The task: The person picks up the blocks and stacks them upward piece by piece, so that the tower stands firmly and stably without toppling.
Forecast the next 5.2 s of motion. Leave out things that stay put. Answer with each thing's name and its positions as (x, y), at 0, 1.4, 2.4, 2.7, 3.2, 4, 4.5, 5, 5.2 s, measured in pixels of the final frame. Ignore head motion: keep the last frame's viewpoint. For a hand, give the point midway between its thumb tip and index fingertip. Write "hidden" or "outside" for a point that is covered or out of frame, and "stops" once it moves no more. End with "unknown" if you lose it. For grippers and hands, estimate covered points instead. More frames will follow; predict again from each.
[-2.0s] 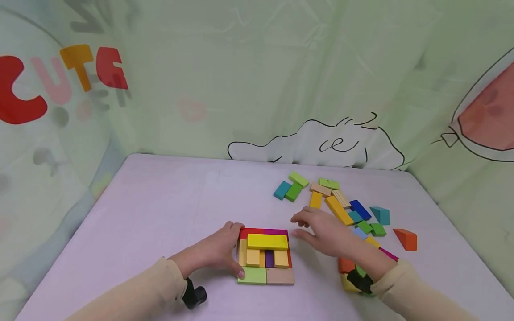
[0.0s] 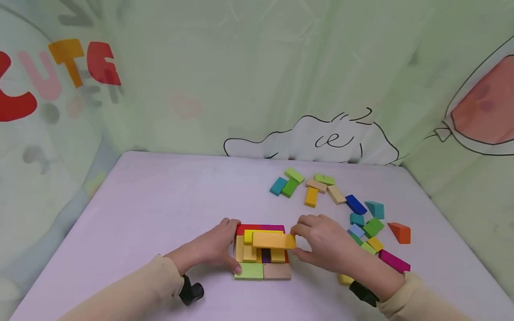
long orange-yellow block: (274, 241) (263, 250) (259, 256) stops
short orange-yellow block: (312, 196) (312, 196) (312, 196) (310, 199) (309, 207) (304, 214) (266, 237) (262, 241) (262, 241)
right hand: (305, 244) (287, 245) (313, 200) (322, 199) (315, 209) (315, 216) (281, 238) (276, 241) (275, 242)

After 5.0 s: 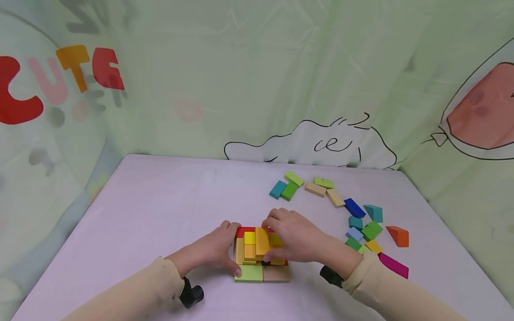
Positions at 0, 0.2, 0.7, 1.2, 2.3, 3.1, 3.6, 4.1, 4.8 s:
green rectangular block: (289, 191) (289, 191) (289, 191) (289, 191) (291, 210) (277, 242) (275, 243) stops
right hand: (275, 243) (275, 243) (294, 202) (302, 195) (304, 214) (292, 245) (289, 245) (289, 245) (294, 220)

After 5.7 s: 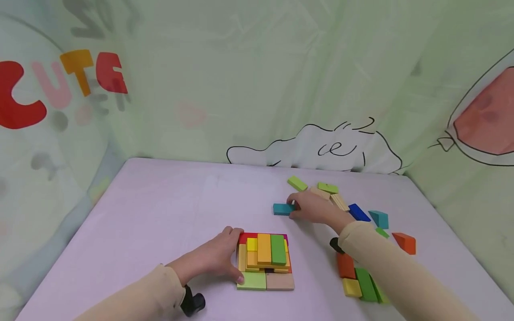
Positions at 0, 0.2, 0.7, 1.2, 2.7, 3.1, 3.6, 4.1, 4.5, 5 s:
teal rectangular block: (284, 210) (285, 215) (285, 210) (271, 241) stops
light green rectangular block: (297, 184) (297, 184) (297, 184) (297, 184) (297, 184) (297, 184) (294, 186) (287, 206) (289, 206) (288, 238)
right hand: (300, 211) (302, 216) (304, 215) (293, 245) (294, 241) (314, 192) (312, 192) (306, 208) (310, 207) (311, 241)

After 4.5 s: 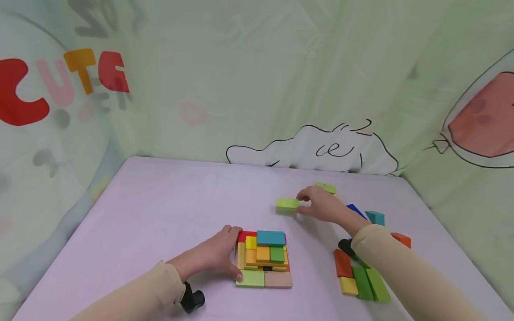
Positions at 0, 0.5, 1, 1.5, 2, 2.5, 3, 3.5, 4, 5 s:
light green rectangular block: (288, 205) (286, 236) (272, 251) stops
right hand: (308, 206) (309, 239) (295, 255) (295, 253) (279, 244) (279, 244) (279, 244) (290, 237) (293, 248) (325, 198)

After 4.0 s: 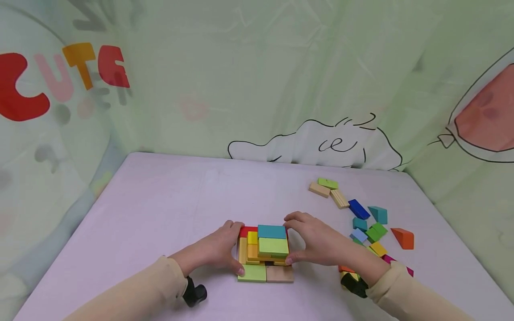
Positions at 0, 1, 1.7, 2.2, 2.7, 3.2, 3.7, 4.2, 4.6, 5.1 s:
plain beige wooden block: (320, 190) (320, 190) (307, 208) (306, 212) (286, 212) (272, 225) stops
right hand: (295, 244) (327, 194) (321, 211) (326, 218) (307, 213) (293, 224) (294, 230) (294, 231) (299, 223) (355, 198)

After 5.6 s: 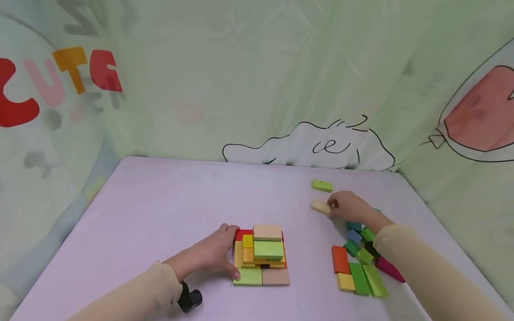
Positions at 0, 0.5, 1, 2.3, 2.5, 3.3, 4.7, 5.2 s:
striped wood-grain block: (322, 207) (310, 225) (309, 217) (270, 244) stops
dark blue block: (350, 210) (350, 210) (350, 210) (350, 210) (350, 210) (350, 210) (321, 214) (314, 217)
right hand: (340, 212) (327, 226) (328, 222) (294, 246) (295, 245) (279, 235) (338, 217) (334, 221)

